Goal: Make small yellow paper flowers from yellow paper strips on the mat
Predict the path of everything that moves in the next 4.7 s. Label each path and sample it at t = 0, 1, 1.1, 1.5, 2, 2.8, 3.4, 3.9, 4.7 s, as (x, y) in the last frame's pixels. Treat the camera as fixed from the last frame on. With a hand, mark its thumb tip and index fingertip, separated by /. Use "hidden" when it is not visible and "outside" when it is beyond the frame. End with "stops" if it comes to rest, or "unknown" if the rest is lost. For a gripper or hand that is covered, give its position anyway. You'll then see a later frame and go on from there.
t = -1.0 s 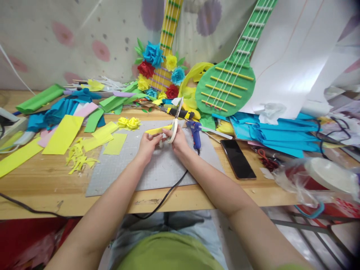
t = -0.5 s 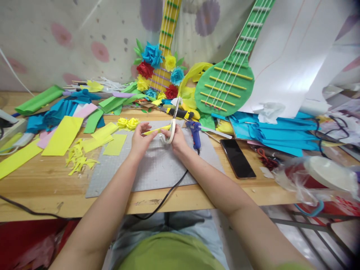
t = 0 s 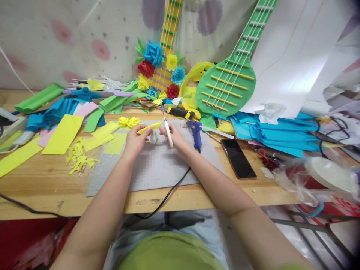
white-handled scissors: (166, 126) (164, 139) (164, 139) (165, 139) (166, 138) (169, 136) (171, 139) stops
folded yellow paper strip: (150, 127) (142, 127) (143, 127) (146, 128) (145, 127) (157, 141) stops
small white tape roll: (153, 138) (145, 140) (146, 140) (146, 142) (145, 142) (147, 140) (152, 138) (154, 138) (161, 113)
left hand: (152, 129)/(149, 128) (143, 128)/(140, 127) (144, 128)/(141, 127) (147, 129)/(144, 128) (146, 128)/(144, 128) (147, 131)/(141, 126) (152, 133)/(143, 127) (151, 134)/(142, 131) (141, 133)/(137, 128)
right hand: (158, 129)/(164, 131) (165, 146)/(172, 141) (166, 146)/(172, 141) (166, 145)/(172, 140) (166, 144)/(173, 139) (167, 137)/(169, 134) (149, 143)/(153, 134) (155, 142)/(154, 140) (165, 116)/(161, 112)

